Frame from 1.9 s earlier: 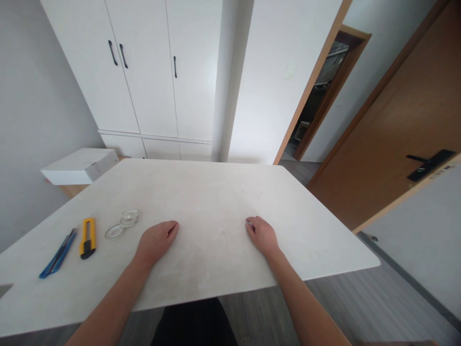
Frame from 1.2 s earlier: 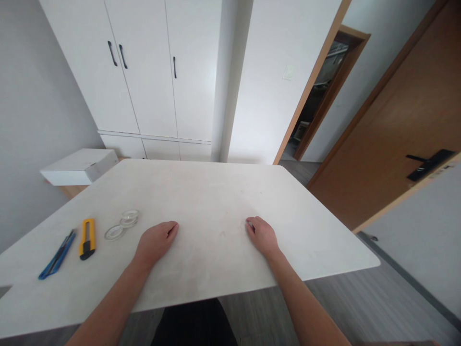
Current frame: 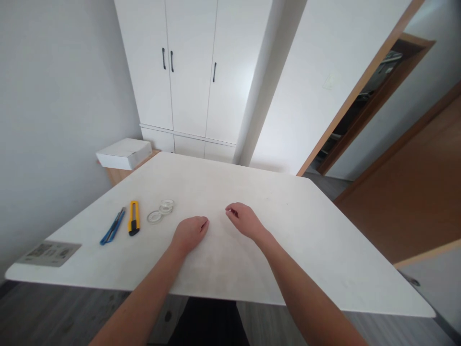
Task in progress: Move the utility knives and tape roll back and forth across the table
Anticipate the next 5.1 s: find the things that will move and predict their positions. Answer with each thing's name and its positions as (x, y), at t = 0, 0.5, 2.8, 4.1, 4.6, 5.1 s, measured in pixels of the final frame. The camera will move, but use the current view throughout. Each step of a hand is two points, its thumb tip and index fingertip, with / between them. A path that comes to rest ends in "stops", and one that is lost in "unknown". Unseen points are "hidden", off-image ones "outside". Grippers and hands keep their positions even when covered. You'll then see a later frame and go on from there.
clear tape rolls: (163, 210) (164, 208) (160, 212) (243, 224) stops
right hand: (228, 212)/(226, 212) (173, 204)/(159, 203) (166, 216)/(161, 208) (262, 239)/(257, 221) (246, 231)/(235, 220) (245, 231)/(236, 220)

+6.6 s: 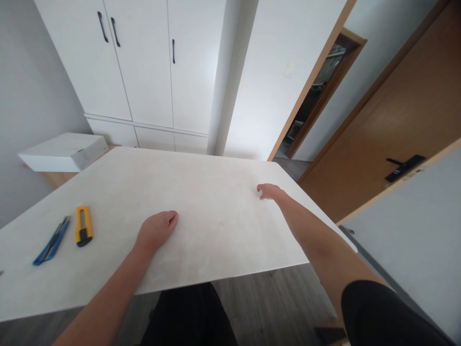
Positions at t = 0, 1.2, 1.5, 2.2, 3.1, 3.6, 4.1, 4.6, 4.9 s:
yellow utility knife: (84, 225) (80, 210) (156, 192) (264, 206) (268, 206) stops
blue utility knife: (53, 242) (53, 242) (53, 242) (53, 242) (52, 241) (133, 203) (223, 172) (223, 169) (215, 172)
right hand: (263, 199)/(258, 192) (79, 227)/(85, 221) (169, 197)/(168, 193) (272, 209)/(266, 205) (38, 245)/(59, 241) (144, 210)/(146, 211) (231, 189)/(229, 189) (225, 168)/(230, 170) (219, 177)/(220, 177)

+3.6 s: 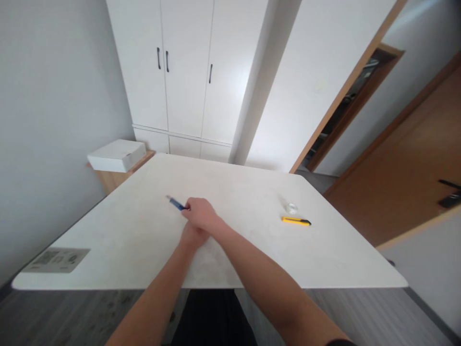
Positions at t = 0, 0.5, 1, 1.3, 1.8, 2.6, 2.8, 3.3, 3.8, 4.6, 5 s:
blue utility knife: (177, 205) (252, 182) (249, 179) (243, 181) (308, 231) (321, 232) stops
right hand: (187, 212)/(187, 213) (260, 200)/(257, 199) (250, 178)/(255, 180) (246, 186)/(246, 186) (313, 235)/(305, 231) (253, 226)/(251, 222) (238, 228)/(239, 224) stops

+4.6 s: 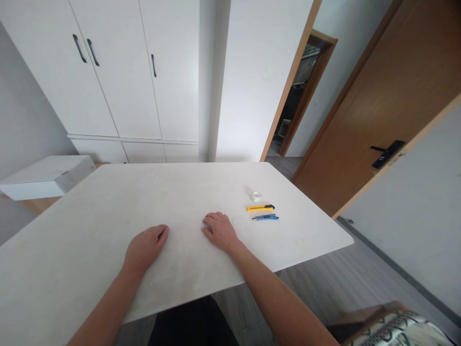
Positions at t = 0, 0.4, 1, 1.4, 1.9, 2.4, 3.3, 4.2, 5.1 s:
clear tape rolls: (256, 196) (256, 196) (256, 196) (256, 196) (256, 196) (251, 196) (113, 239) stops
yellow utility knife: (260, 208) (260, 208) (260, 208) (260, 208) (256, 208) (248, 191) (107, 223) (86, 243) (86, 243)
blue utility knife: (266, 217) (266, 217) (266, 217) (264, 208) (260, 210) (251, 192) (112, 224) (67, 263) (67, 263)
right hand: (203, 229)/(203, 224) (203, 229)/(203, 224) (248, 214)/(243, 213) (267, 211)/(262, 209) (265, 214)/(260, 207) (252, 200)/(253, 194) (114, 241)/(117, 225) (114, 221)/(115, 213) (231, 225)/(229, 217)

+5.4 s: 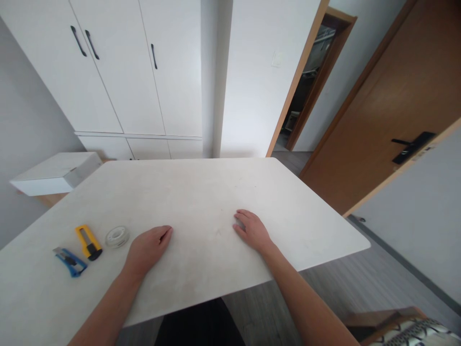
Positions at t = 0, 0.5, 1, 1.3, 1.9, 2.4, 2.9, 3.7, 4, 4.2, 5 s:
clear tape rolls: (117, 236) (117, 236) (117, 236) (117, 236) (117, 236) (117, 236) (117, 236) (111, 243) (177, 208) (209, 220) (208, 223)
left hand: (170, 230)/(171, 233) (170, 230)/(171, 233) (170, 230)/(171, 233) (170, 230)/(171, 233) (170, 230)/(171, 233) (170, 230)/(171, 234) (178, 234)/(182, 231) (179, 244)/(186, 229) (180, 241)/(186, 231) stops
right hand: (235, 225)/(233, 217) (236, 225)/(234, 217) (236, 225)/(234, 216) (236, 225)/(234, 216) (236, 225)/(234, 217) (236, 225)/(234, 216) (236, 223)/(234, 216) (112, 244)/(109, 238) (176, 212)/(173, 206) (211, 225)/(204, 219) (213, 227)/(205, 221)

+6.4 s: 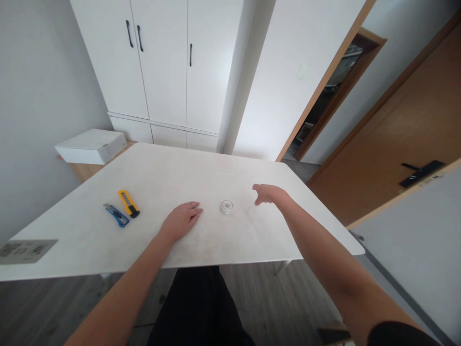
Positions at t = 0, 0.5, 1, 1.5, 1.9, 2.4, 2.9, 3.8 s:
clear tape rolls: (227, 207) (226, 208) (224, 209) (223, 209) (224, 209) (227, 207) (225, 209) (262, 193)
right hand: (256, 205)/(252, 189) (234, 215)/(220, 204) (230, 213)/(220, 209) (227, 215)/(219, 208) (227, 215)/(219, 209) (243, 201)/(234, 187) (228, 214)/(222, 206) (264, 200)/(261, 188)

